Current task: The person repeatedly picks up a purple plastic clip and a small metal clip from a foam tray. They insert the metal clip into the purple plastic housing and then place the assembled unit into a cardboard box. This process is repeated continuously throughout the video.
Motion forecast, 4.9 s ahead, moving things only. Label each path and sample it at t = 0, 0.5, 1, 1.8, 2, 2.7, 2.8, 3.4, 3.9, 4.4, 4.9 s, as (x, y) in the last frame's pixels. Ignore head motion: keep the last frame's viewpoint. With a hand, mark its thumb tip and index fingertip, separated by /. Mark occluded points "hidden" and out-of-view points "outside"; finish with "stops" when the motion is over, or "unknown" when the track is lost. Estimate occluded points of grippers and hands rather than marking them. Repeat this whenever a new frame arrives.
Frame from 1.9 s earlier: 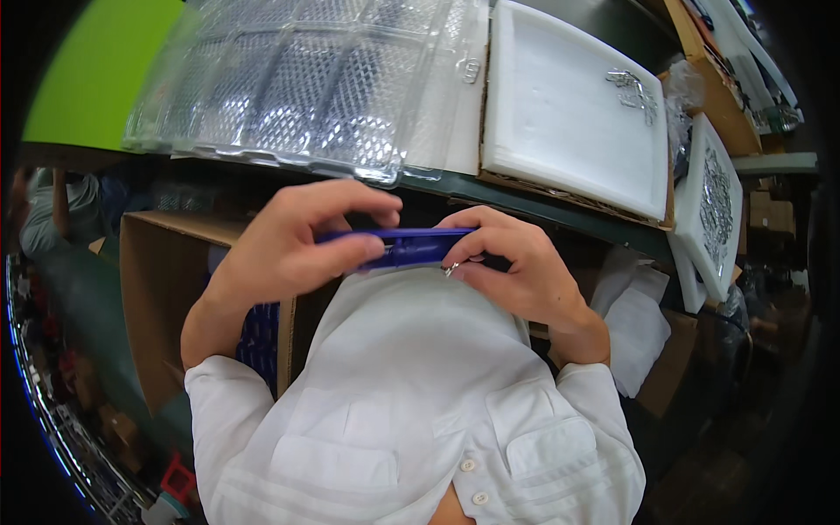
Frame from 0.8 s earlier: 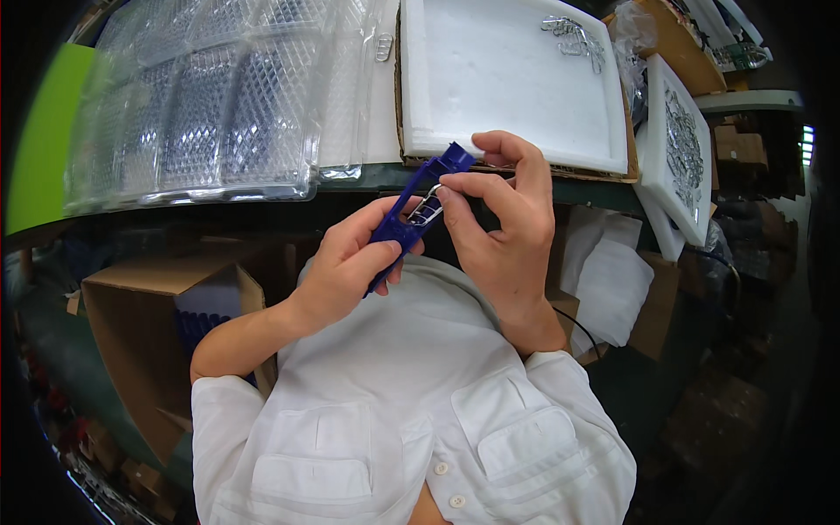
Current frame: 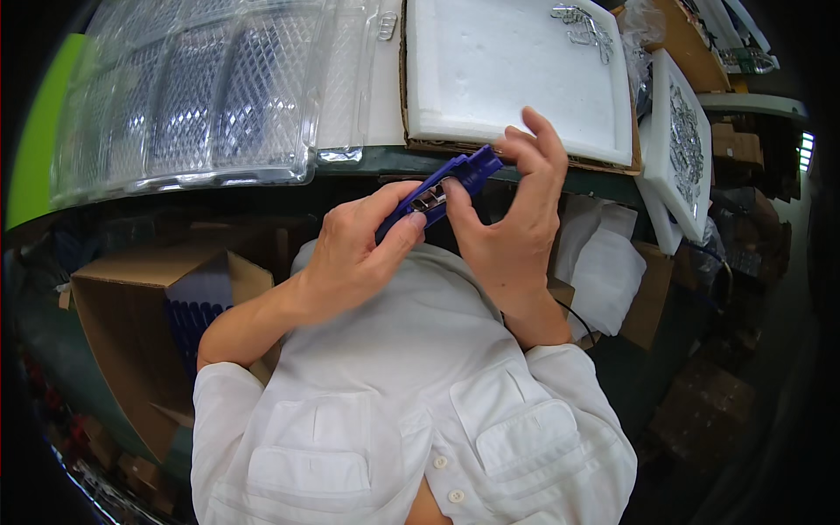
purple plastic housing: (433, 197) (449, 211) (471, 233) (576, 175) (591, 160) hidden hidden hidden hidden hidden hidden
small silver metal clip: (429, 199) (433, 203) (472, 232) (514, 192) (521, 182) hidden hidden hidden hidden hidden hidden
small silver metal clip: hidden hidden hidden hidden hidden hidden hidden (566, 34) (590, 85) (585, 97) (565, 100)
left hand: (416, 221)/(424, 194) (415, 214)/(414, 214) (397, 278)/(428, 210) (445, 254)/(498, 193) (453, 237)/(505, 183) unknown
right hand: (465, 176)/(491, 147) (454, 187)/(471, 166) (498, 227)/(529, 204) (532, 189)/(559, 155) (541, 179)/(569, 143) (626, 109)/(639, 89) (620, 58)/(621, 41) (578, 14)/(575, 5) (601, 89)/(598, 77) (601, 101)/(599, 90) (587, 94)/(585, 81)

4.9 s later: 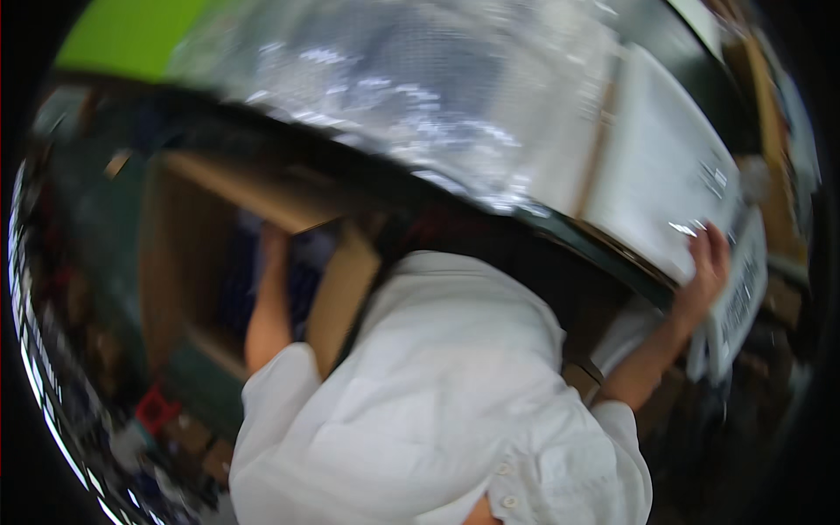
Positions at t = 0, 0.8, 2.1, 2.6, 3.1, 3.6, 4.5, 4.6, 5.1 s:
purple plastic housing: hidden (545, 261) (570, 261) (583, 319) (583, 273) outside stops
small silver metal clip: (684, 230) (566, 273) (559, 256) (587, 315) (586, 277) hidden hidden hidden hidden
small silver metal clip: hidden hidden hidden hidden (705, 180) (705, 180) (704, 191) (704, 192) (700, 231)
left hand: (290, 213)/(293, 210) (555, 281)/(575, 255) (569, 274)/(562, 272) (553, 333)/(611, 296) (576, 287)/(636, 246) outside (277, 262)/(273, 252) (286, 264)/(280, 249) (267, 214)/(262, 208)
right hand: (702, 234)/(704, 221) (626, 290)/(639, 286) (599, 263)/(607, 252) (619, 321)/(647, 312) (647, 295)/(674, 286) (687, 288)/(699, 280) (706, 182)/(713, 166) (706, 194)/(713, 182) (713, 232)/(717, 222)

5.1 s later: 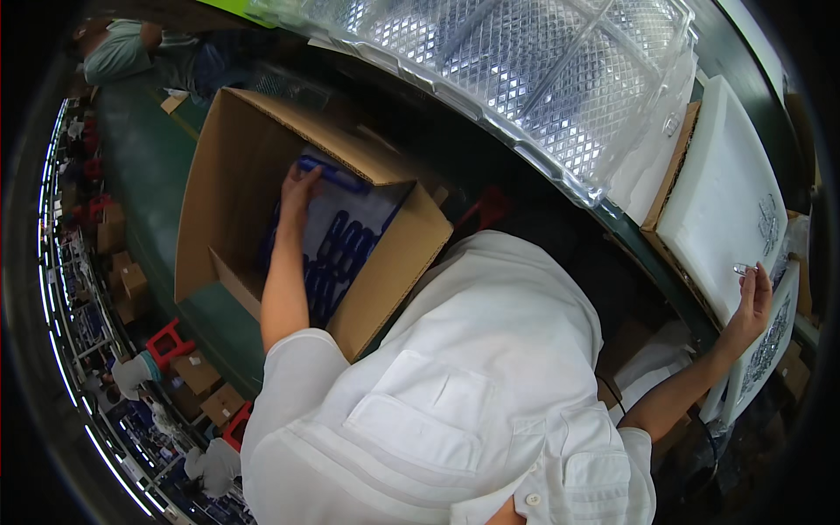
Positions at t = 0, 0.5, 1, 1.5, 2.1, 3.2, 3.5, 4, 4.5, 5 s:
purple plastic housing: (328, 172) (330, 183) (332, 194) (453, 185) (624, 276) (619, 264) (616, 253) (626, 306) (625, 304) (642, 291)
small silver metal clip: (743, 269) (739, 278) (727, 291) (714, 307) (673, 300) (645, 283) (654, 298) (669, 325) (669, 325) (694, 314)
left hand: (321, 171)/(315, 165) (327, 174)/(323, 155) (332, 202)/(328, 189) (484, 229)/(503, 226) (628, 303)/(642, 293) (638, 281)/(627, 283) (635, 270)/(619, 282) (624, 326)/(676, 292) (623, 330)/(674, 296) (664, 326)/(707, 296)
right hand: (754, 273)/(758, 264) (746, 291)/(748, 282) (733, 296)/(737, 290) (719, 309)/(731, 304) (682, 298)/(693, 298) (654, 281)/(678, 275) (653, 265)/(674, 264) (674, 322)/(701, 322) (674, 316)/(697, 319) (696, 312)/(720, 311)

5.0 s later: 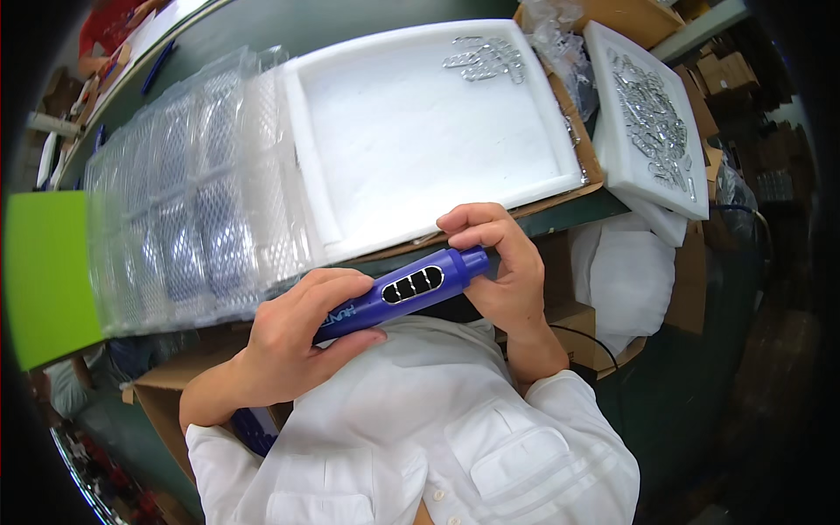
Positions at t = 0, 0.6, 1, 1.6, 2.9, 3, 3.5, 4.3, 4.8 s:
purple plastic housing: (396, 294) (278, 6) hidden hidden hidden hidden hidden hidden hidden
purple plastic housing: hidden hidden hidden hidden (238, 405) (225, 405) (302, 350) (338, 321) (349, 309)
small silver metal clip: hidden hidden hidden hidden (512, 170) (474, 210) (304, 359) (332, 328) (348, 313)
left hand: (375, 336)/(366, 280) (254, 6)/outside (103, 343)/(90, 333) (283, 408)/(274, 405) (244, 411)/(230, 400) (241, 418)/(228, 401) (286, 379)/(313, 333) (335, 345)/(351, 319) (343, 324)/(350, 317)
right hand: (451, 258)/(459, 235) (549, 193)/(556, 175) (482, 63)/(474, 50) (518, 50)/(516, 42) (529, 170)/(524, 152) (488, 212)/(479, 195) (315, 342)/(306, 332) (347, 306)/(345, 307) (349, 301)/(355, 260)

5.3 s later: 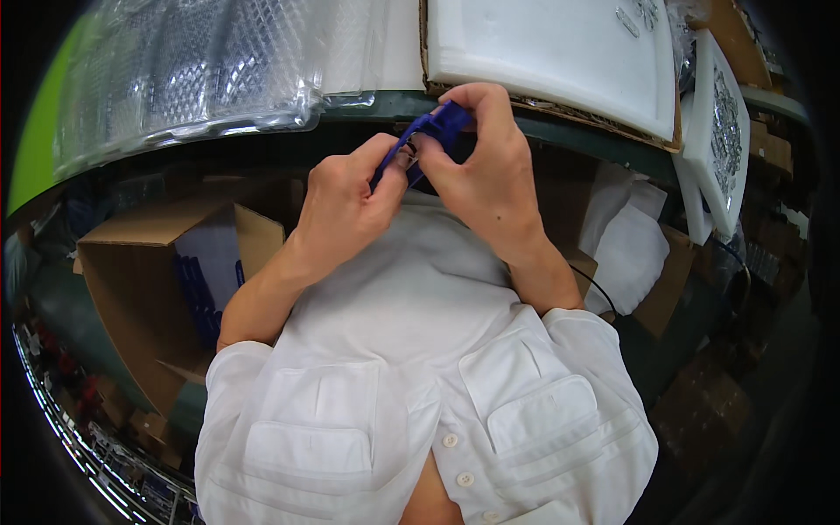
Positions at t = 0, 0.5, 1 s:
purple plastic housing: (413, 148) (451, 189) (493, 163)
small silver metal clip: (409, 154) (477, 173) (519, 163)
left hand: (403, 165)/(405, 160) (392, 233)/(415, 162) (419, 204)/(464, 129)
right hand: (428, 136)/(454, 99) (504, 167)/(554, 151) (547, 146)/(599, 136)

